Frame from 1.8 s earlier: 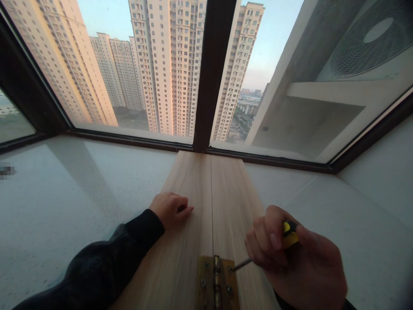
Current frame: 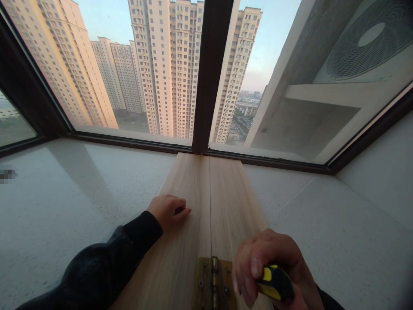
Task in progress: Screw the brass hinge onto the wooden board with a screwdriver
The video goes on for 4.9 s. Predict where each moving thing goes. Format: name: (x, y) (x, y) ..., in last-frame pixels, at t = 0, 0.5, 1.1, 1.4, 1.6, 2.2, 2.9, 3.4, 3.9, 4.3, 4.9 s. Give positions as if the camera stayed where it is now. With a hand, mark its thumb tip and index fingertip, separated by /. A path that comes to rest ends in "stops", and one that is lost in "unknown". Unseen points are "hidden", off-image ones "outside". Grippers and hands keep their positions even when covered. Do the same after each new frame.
yellow and black screwdriver: (270, 280) (272, 283) (274, 286) (262, 282) (259, 274) (262, 286) (257, 283) (250, 279) (254, 268) (256, 274) (250, 261)

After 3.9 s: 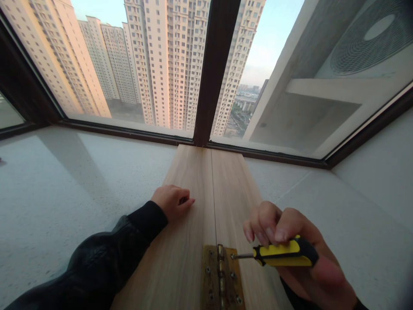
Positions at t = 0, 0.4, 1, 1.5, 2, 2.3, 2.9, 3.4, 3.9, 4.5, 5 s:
yellow and black screwdriver: (275, 254) (278, 259) (271, 247) (274, 245) (278, 246) (277, 238) (285, 247) (285, 244) (285, 243) (281, 252) (282, 249)
small metal screw: (232, 257) (234, 259) (234, 253) (239, 254) (240, 253) stops
right hand: (344, 278)/(284, 248) (355, 297)/(286, 251) (309, 263)/(266, 235) (313, 265)/(269, 234) (308, 266)/(277, 239) (312, 230)/(276, 220) (345, 258)/(281, 241) (349, 273)/(284, 242) (336, 257)/(279, 238) (316, 264)/(276, 244) (309, 266)/(272, 240)

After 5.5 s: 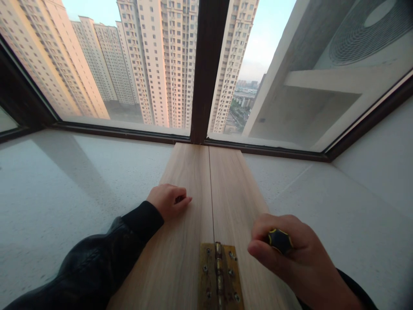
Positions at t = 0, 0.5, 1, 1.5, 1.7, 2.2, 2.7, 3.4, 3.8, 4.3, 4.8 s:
yellow and black screwdriver: (279, 240) (244, 236) (259, 202) (305, 266) (307, 263) (283, 265) (308, 296) (291, 277) (313, 295) (327, 308) (321, 309)
small metal screw: (233, 257) (223, 245) (214, 239) stops
small metal screw: (231, 273) (231, 273) (231, 273) (230, 275) (230, 273) (229, 274) (231, 274) (234, 275) (236, 278) (242, 282) (249, 286)
right hand: (243, 248)/(260, 258) (241, 242)/(248, 249) (249, 212)/(243, 205) (335, 269)/(311, 291) (345, 270)/(319, 292) (337, 263)/(287, 244) (402, 306)/(328, 291) outside/(302, 258) (400, 298)/(308, 298) (362, 270)/(306, 297) unknown

